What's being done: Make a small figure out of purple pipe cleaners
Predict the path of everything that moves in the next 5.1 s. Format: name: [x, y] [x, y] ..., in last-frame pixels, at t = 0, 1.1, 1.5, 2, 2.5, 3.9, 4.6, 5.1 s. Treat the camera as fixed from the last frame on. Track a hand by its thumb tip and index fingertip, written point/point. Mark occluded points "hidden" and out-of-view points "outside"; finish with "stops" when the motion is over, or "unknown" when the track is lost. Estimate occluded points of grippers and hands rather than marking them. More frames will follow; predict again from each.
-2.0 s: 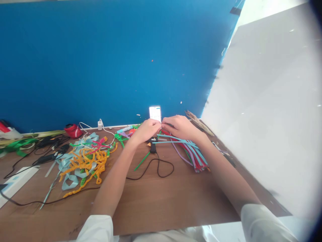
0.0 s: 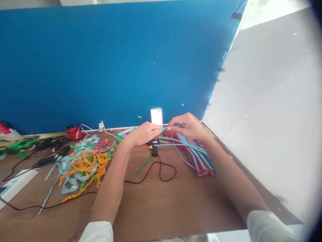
light blue pipe cleaner: [165, 128] [164, 124] [164, 123] [166, 123] [169, 119] [169, 129] [160, 129] [166, 127]
left hand: [161, 130]/[153, 136] [158, 127]/[151, 134] [158, 126]/[151, 133] [161, 127]/[158, 132] [168, 119]/[165, 129] [162, 127]/[157, 139] [141, 133]/[131, 145] [156, 131]/[159, 127]
right hand: [167, 128]/[168, 131] [168, 122]/[170, 126] [167, 121]/[171, 126] [170, 119]/[172, 123] [172, 117]/[173, 121] [176, 124]/[178, 128] [185, 120]/[188, 126] [182, 119]/[183, 124]

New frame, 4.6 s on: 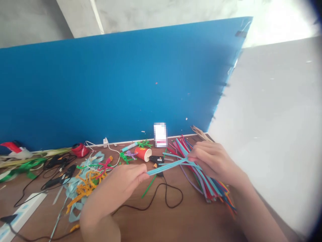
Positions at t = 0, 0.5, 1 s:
light blue pipe cleaner: [167, 167] [173, 164] [175, 173]
left hand: [147, 172]/[138, 184] [164, 171]/[166, 162] [171, 178]/[164, 184]
right hand: [193, 157]/[196, 165] [190, 155]/[191, 160] [182, 169]/[183, 173]

